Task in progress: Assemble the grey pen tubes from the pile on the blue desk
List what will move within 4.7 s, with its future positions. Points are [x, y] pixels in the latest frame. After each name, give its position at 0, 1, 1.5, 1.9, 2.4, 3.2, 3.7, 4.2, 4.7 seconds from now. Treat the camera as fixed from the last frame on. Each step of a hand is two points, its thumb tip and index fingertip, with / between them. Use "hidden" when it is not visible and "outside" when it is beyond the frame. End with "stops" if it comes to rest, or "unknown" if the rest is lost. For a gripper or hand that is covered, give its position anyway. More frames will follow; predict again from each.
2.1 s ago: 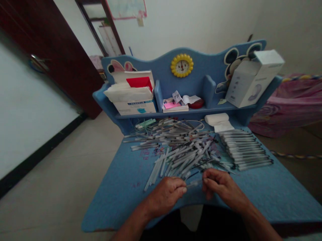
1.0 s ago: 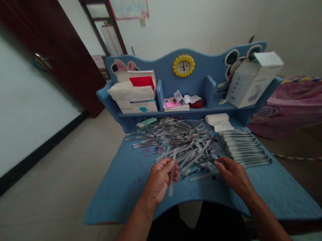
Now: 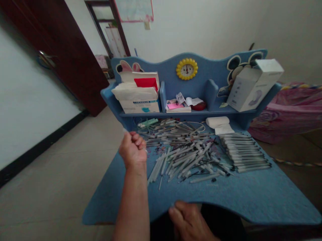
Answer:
translucent grey pen tube: [177, 156] [174, 152] [147, 145] [146, 145] hidden hidden hidden hidden hidden
translucent grey pen tube: hidden hidden hidden [164, 163] [165, 162] [177, 198] [179, 200] stops
right hand: [172, 197]/[180, 213] [210, 161]/[212, 159] [196, 177]/[195, 175] [196, 185]/[194, 186] [193, 178]/[190, 178] [196, 182]/[196, 185] [199, 180]/[203, 192] [198, 183]/[200, 189] [199, 184]/[200, 187]

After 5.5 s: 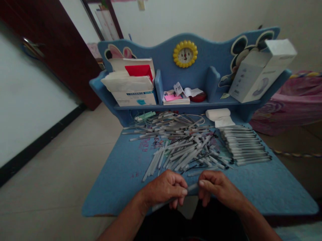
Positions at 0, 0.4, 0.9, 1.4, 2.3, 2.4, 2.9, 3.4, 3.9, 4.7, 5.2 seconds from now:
translucent grey pen tube: [175, 197] [174, 193] [178, 174] [175, 156] [163, 143] [164, 143] [166, 139] [166, 136] [164, 137] [166, 142] [168, 150]
left hand: [188, 194]/[188, 195] [186, 188]/[185, 189] [181, 163]/[182, 165] [171, 139]/[174, 143] [161, 128]/[163, 133] [162, 127]/[164, 132] [169, 128]/[169, 128] [163, 125]/[163, 125] [159, 126]/[158, 125] [168, 131]/[170, 133] [175, 148]/[176, 151]
right hand: [199, 183]/[201, 190] [205, 180]/[206, 178] [187, 181]/[188, 187] [175, 167]/[178, 182] [195, 151]/[199, 157] [198, 149]/[201, 151] [198, 145]/[196, 143] [171, 147]/[170, 151] [173, 148]/[171, 152] [172, 145]/[172, 149] [184, 136]/[185, 145]

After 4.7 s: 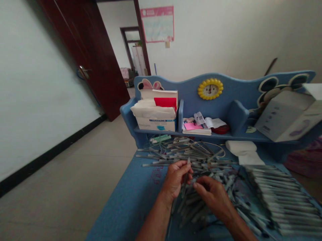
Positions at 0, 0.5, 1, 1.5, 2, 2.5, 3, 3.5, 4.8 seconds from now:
translucent grey pen tube: [187, 177] [187, 187] [177, 188] [172, 197] stops
translucent grey pen tube: hidden hidden hidden hidden hidden [164, 165] [178, 169] [186, 176] [187, 178]
left hand: [191, 166]/[193, 167] [198, 189]/[199, 193] [185, 187]/[184, 189] [163, 162]/[167, 156] [166, 165]/[171, 161] [170, 166]/[174, 164] [188, 168]/[192, 167] [199, 179]/[202, 177] [199, 180]/[199, 183]
right hand: [195, 184]/[194, 189] [209, 175]/[210, 186] [225, 177]/[225, 185] [223, 182]/[223, 185] [220, 188]/[218, 191] [215, 193]/[213, 197] [208, 182]/[206, 186] [206, 177]/[205, 181] [205, 174]/[206, 178]

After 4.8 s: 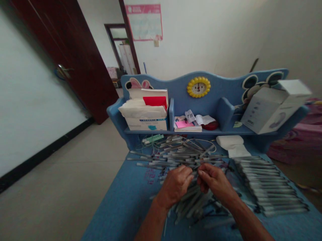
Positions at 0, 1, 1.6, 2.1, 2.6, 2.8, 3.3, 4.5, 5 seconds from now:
translucent grey pen tube: [180, 176] [180, 175] [166, 172] [173, 169] [127, 163] [153, 160] [165, 178] [146, 177] [146, 177]
translucent grey pen tube: hidden hidden hidden hidden hidden hidden hidden [185, 172] [182, 165]
left hand: [192, 177]/[192, 179] [190, 173]/[191, 176] [172, 168]/[172, 168] [170, 156]/[170, 156] [126, 144]/[130, 150] [156, 149]/[157, 154] [180, 176]/[182, 176] [182, 174]/[186, 173] [180, 162]/[181, 161]
right hand: [197, 170]/[198, 174] [199, 171]/[199, 177] [217, 164]/[216, 170] [174, 188]/[175, 194] unknown

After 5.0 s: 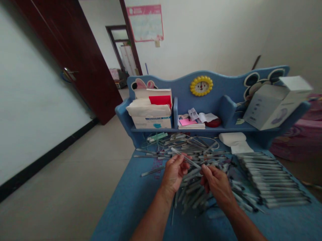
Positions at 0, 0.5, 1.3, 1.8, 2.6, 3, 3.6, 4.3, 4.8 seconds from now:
translucent grey pen tube: [187, 159] [181, 163] [177, 163] [177, 163] [174, 161] [166, 158] [170, 161] [203, 225] [177, 184]
left hand: [185, 157]/[186, 156] [180, 158]/[180, 161] [177, 158]/[176, 162] [176, 158]/[176, 162] [171, 157]/[172, 159] [166, 155]/[168, 158] [174, 159]/[175, 163] [209, 231]/[205, 236] [180, 188]/[179, 193]
right hand: [203, 165]/[202, 177] [192, 178]/[197, 185] [192, 174]/[192, 180] [190, 174]/[192, 174] [199, 171]/[199, 166] [202, 175]/[201, 178] [203, 167]/[202, 166] [218, 217]/[228, 226] [220, 177]/[223, 181]

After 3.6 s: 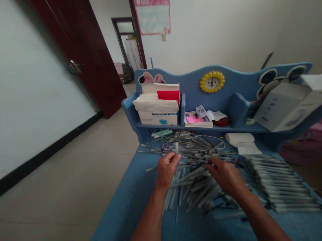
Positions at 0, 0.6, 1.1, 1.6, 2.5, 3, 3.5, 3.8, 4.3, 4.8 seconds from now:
translucent grey pen tube: [176, 158] [211, 224] [183, 181] [174, 169] hidden hidden hidden hidden hidden hidden
left hand: [180, 156]/[181, 160] [217, 231]/[212, 236] [186, 185]/[185, 190] [179, 168]/[180, 168] [192, 178]/[195, 181] [204, 177]/[207, 178] [202, 176]/[205, 179] [199, 175]/[201, 180] [198, 175]/[201, 179] [197, 174]/[200, 177]
right hand: [209, 165]/[208, 165] [227, 218]/[238, 227] [227, 177]/[230, 181] [216, 167]/[215, 166] [211, 170]/[216, 183] [215, 166]/[222, 180] [213, 173]/[214, 176] [210, 171]/[213, 176] [206, 171]/[207, 168] [206, 166]/[211, 175]

